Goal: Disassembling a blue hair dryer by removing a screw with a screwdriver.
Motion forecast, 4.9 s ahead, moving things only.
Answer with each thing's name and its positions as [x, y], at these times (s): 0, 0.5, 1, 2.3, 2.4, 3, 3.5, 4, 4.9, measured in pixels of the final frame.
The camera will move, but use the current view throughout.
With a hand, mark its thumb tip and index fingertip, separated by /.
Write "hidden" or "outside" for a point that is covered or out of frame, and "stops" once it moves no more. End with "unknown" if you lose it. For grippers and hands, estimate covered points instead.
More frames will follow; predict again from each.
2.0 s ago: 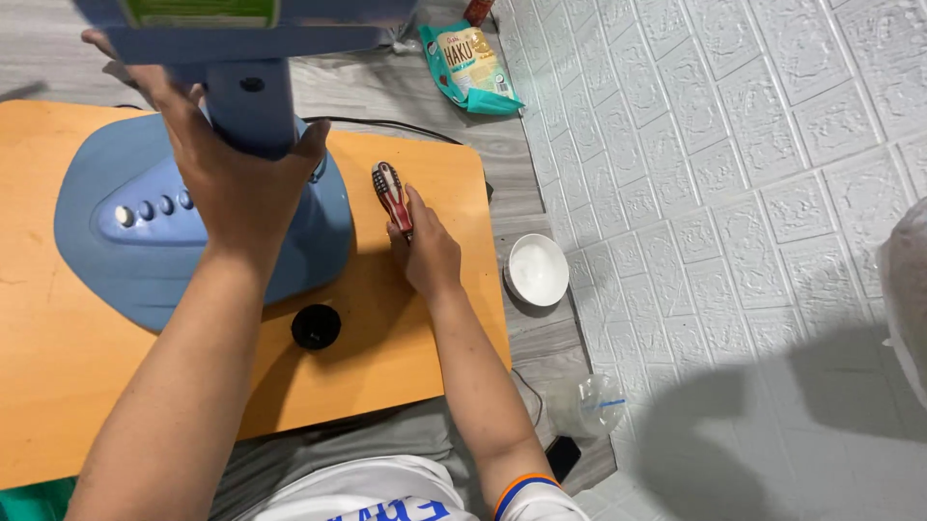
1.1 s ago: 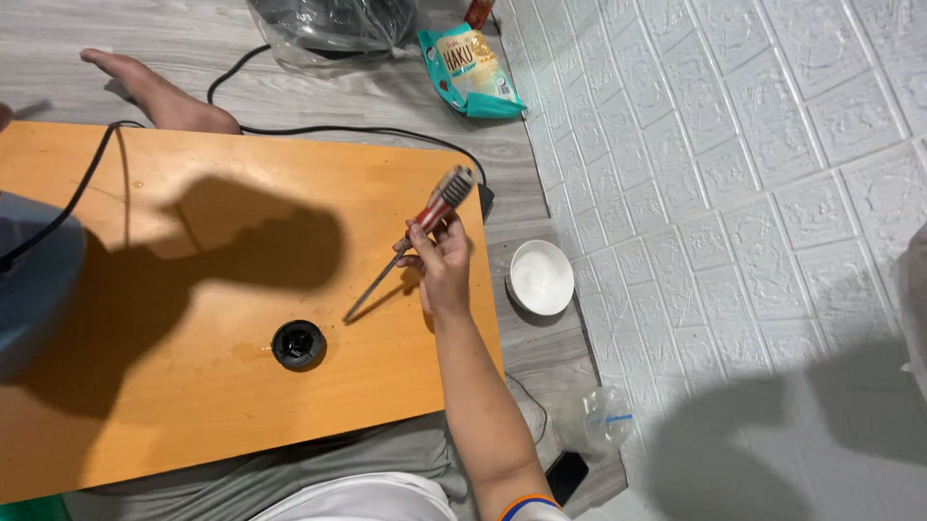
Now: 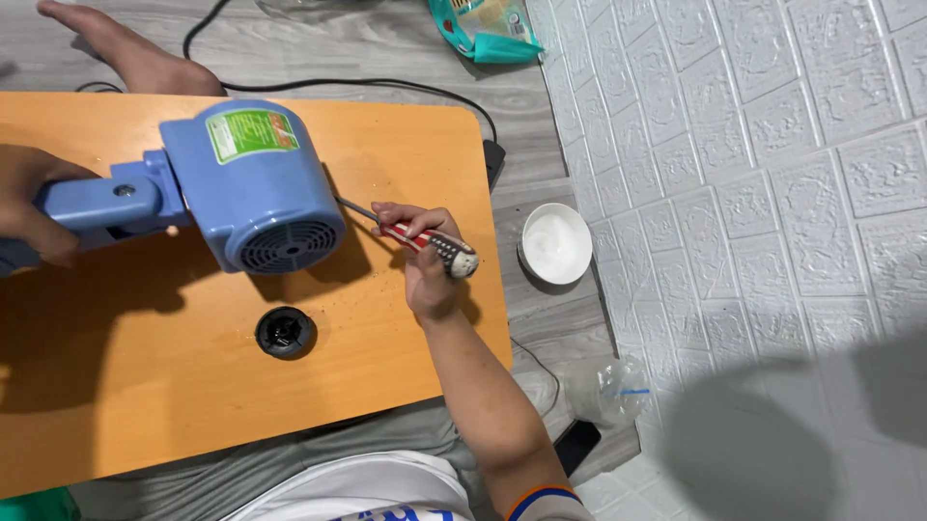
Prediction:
blue fan body with motor housing: [196, 188] [195, 183] [175, 187] [210, 194] [209, 196] [216, 194] [218, 202] [225, 201] [198, 201]
screwdriver with flag-patterned handle: [397, 232] [437, 240] [461, 320] [353, 365] [343, 366] [326, 382] [330, 379] [331, 380] [505, 259]
orange wooden table: [232, 282] [232, 282] [232, 282] [232, 282] [232, 282] [232, 282] [232, 282] [232, 282] [207, 299]
left hand: [64, 254]/[106, 223] [111, 242]/[100, 187] [140, 246]/[97, 202] [219, 301]/[172, 161] [222, 302]/[172, 161] [231, 300]/[171, 168] [231, 301]/[173, 172] [232, 297]/[175, 173] outside
right hand: [426, 245]/[411, 234] [494, 273]/[462, 246] [507, 339]/[517, 326] [386, 414]/[396, 406] [374, 421]/[384, 412] [374, 422]/[336, 413] [365, 431]/[355, 405] [346, 449]/[361, 413] [498, 299]/[498, 290]

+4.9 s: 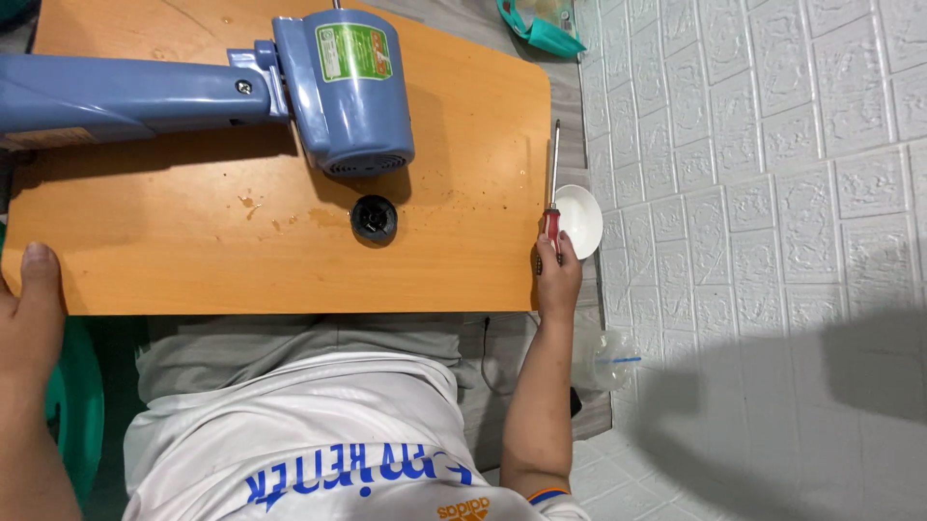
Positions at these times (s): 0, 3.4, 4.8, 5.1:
blue fan body with motor housing: [282, 94] [285, 126] hidden hidden
screwdriver with flag-patterned handle: [553, 205] [453, 302] [440, 279] [440, 270]
orange wooden table: [290, 181] [347, 201] stops
left hand: [41, 252]/[31, 241] [235, 181]/[231, 102] unknown
right hand: [543, 238]/[538, 235] [459, 344]/[469, 319] [466, 348]/[489, 354] [459, 335]/[481, 345]

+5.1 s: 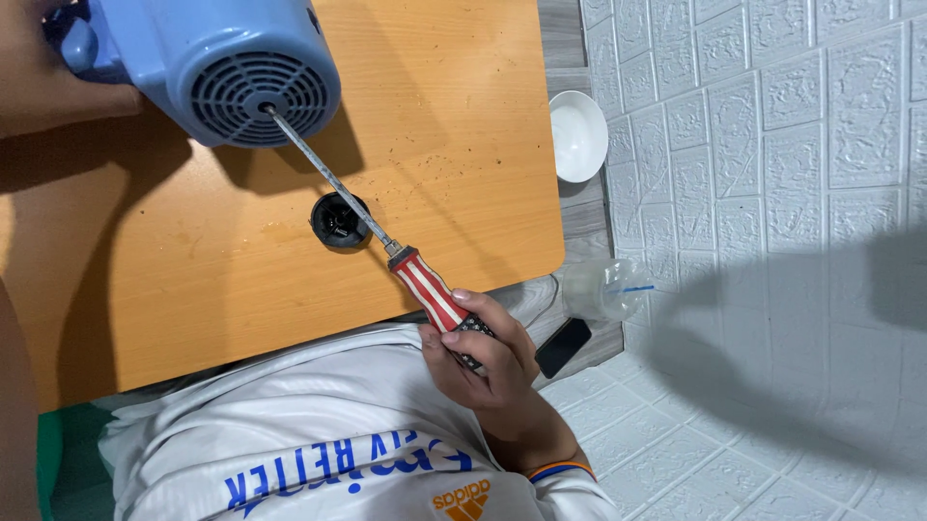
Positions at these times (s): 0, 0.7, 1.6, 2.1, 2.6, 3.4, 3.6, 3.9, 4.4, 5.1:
blue fan body with motor housing: hidden [183, 54] [194, 55] [208, 75] [206, 75] [221, 84] stops
screwdriver with flag-patterned handle: [392, 250] [392, 258] [375, 276] [396, 274] [403, 275] [386, 273] [390, 273] [394, 269] [401, 266] [419, 255]
right hand: [426, 328]/[453, 339] [418, 351]/[434, 358] [403, 409]/[440, 365] [420, 366]/[422, 366] [436, 333]/[434, 295] [427, 321]/[407, 295] [430, 319]/[410, 296] [432, 320]/[416, 291] [414, 331]/[425, 290] [453, 325]/[476, 324]

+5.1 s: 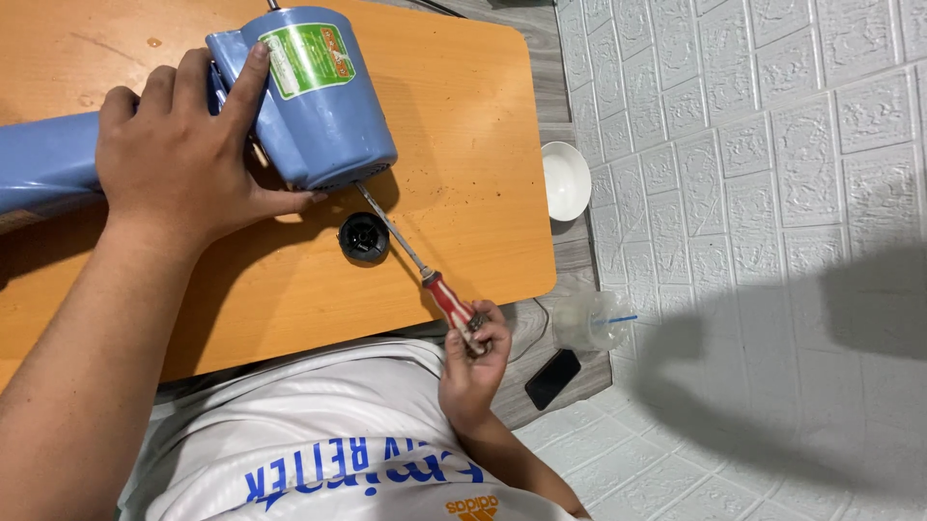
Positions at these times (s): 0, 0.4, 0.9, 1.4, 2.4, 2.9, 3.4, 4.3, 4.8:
right hand: [454, 338]/[476, 336] [429, 363]/[432, 369] [427, 377]/[435, 366] [463, 348]/[478, 345] [464, 338]/[474, 339] [437, 347]/[452, 346] [442, 347]/[451, 347] [425, 366]/[433, 350] [434, 358]/[444, 352]

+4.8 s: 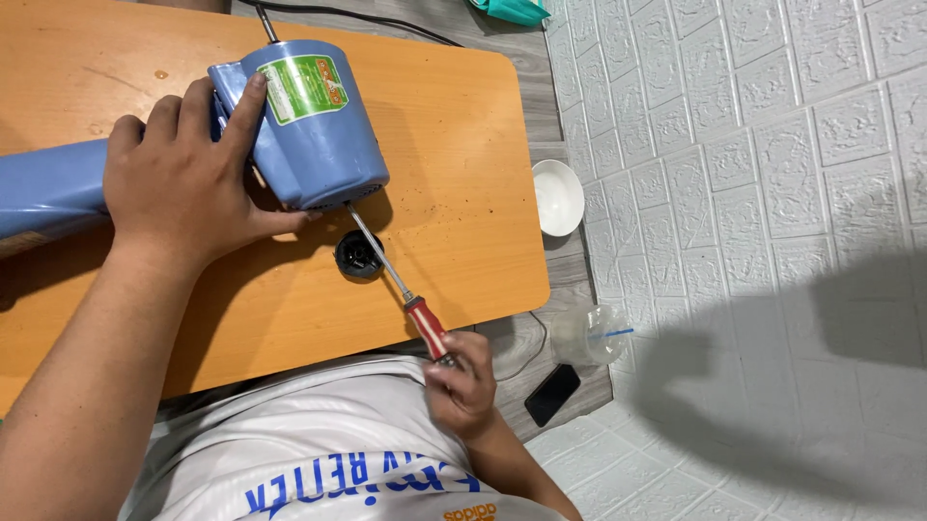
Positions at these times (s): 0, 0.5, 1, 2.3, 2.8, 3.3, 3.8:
blue fan body with motor housing: [269, 142] [269, 141] [272, 142] [273, 139] [275, 140] [270, 137] [250, 137]
screwdriver with flag-patterned handle: [408, 295] [413, 293] [415, 294] [428, 279] [399, 298] [390, 306] [390, 303]
left hand: [310, 222]/[256, 81] [309, 223]/[255, 82] [309, 224]/[256, 84] [309, 221]/[258, 79] [313, 221]/[260, 80] [313, 218]/[245, 88] [371, 292]/[353, 266]
right hand: [429, 372]/[438, 366] [443, 356]/[451, 353] [442, 365]/[459, 360] [479, 346]/[481, 323] [396, 381]/[394, 388] [432, 354]/[408, 329] [423, 369]/[413, 324]

